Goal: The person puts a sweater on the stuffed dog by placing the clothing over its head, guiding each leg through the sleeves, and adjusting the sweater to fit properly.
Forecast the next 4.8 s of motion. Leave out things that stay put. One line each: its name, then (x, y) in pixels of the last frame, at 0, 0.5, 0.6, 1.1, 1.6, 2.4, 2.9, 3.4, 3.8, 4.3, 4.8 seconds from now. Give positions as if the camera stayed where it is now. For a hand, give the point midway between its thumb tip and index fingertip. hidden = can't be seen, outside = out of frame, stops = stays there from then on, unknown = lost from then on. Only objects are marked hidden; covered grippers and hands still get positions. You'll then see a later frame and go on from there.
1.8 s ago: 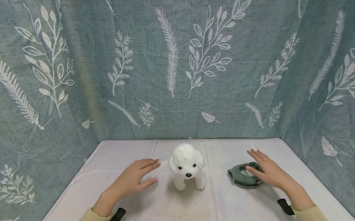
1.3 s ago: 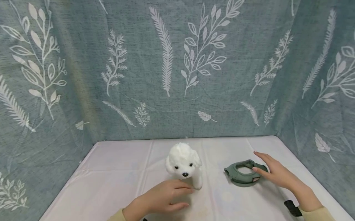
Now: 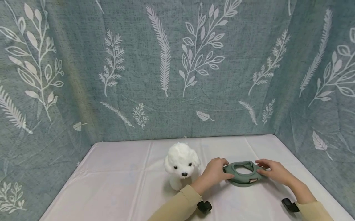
green dog sweater: (242, 173) (244, 173) (245, 173) (247, 169) (250, 165) (218, 151) (195, 149) (182, 148) (178, 152) (178, 154) (178, 157)
left hand: (223, 169) (220, 169) (220, 169) (220, 165) (224, 160) (191, 148) (170, 145) (158, 145) (154, 147) (153, 150) (152, 155)
right hand: (245, 165) (247, 168) (247, 167) (250, 161) (254, 155) (227, 143) (206, 140) (192, 139) (187, 140) (187, 140) (188, 144)

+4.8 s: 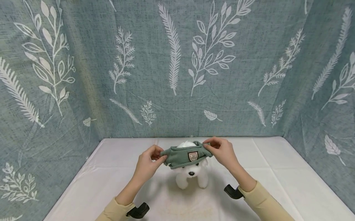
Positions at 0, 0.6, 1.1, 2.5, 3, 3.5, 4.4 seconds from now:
white stuffed dog: (191, 169) (191, 169) (191, 169) (191, 169) (188, 170) (186, 169) (184, 164)
left hand: (159, 153) (160, 156) (162, 160) (170, 142) (176, 143) (178, 146) (179, 146)
right hand: (196, 144) (197, 143) (199, 148) (198, 160) (188, 167) (186, 165) (188, 174)

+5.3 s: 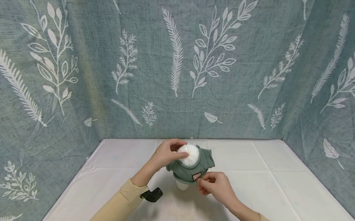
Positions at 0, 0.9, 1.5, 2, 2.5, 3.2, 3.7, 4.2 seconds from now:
green dog sweater: (190, 167) (190, 166) (191, 166) (192, 170) (192, 175) (192, 173) stops
right hand: (190, 180) (188, 173) (189, 171) (190, 181) (192, 189) (193, 181) (206, 164) (201, 156)

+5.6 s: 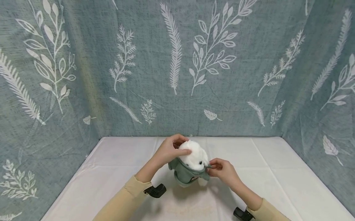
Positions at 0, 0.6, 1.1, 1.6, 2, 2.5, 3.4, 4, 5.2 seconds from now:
left hand: (183, 144) (171, 148) (168, 159) (169, 168) (168, 177) (167, 166) (169, 160) stops
right hand: (199, 165) (191, 143) (177, 145) (177, 146) (178, 147) (182, 144) (202, 151) (205, 156) (204, 154)

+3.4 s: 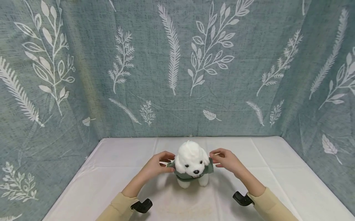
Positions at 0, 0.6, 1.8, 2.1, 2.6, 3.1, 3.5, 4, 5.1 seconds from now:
green dog sweater: (191, 174) (191, 172) (192, 174) (192, 174) (191, 174) (196, 174) (197, 175) (195, 173) (188, 166)
left hand: (169, 161) (166, 163) (168, 162) (172, 156) (175, 155) (176, 152) (177, 153) (175, 149) (172, 148)
right hand: (202, 151) (204, 156) (204, 155) (199, 155) (194, 157) (196, 152) (195, 151) (195, 151) (189, 162)

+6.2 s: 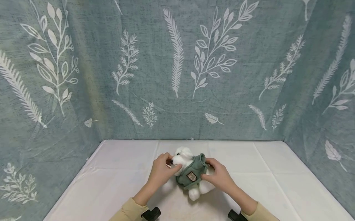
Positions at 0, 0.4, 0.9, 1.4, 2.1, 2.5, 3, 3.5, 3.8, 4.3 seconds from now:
white stuffed dog: (192, 173) (196, 175) (197, 174) (198, 172) (200, 172) (201, 172) (199, 173) (198, 174) stops
green dog sweater: (192, 172) (195, 172) (195, 171) (195, 168) (200, 164) (202, 165) (201, 169) (200, 173) (201, 176) (200, 177)
left hand: (171, 162) (174, 165) (174, 164) (175, 159) (195, 171) (198, 175) (197, 170) (190, 167) (188, 171) (185, 176)
right hand: (193, 165) (197, 165) (196, 163) (200, 159) (207, 164) (206, 165) (202, 169) (205, 176) (208, 181) (206, 181)

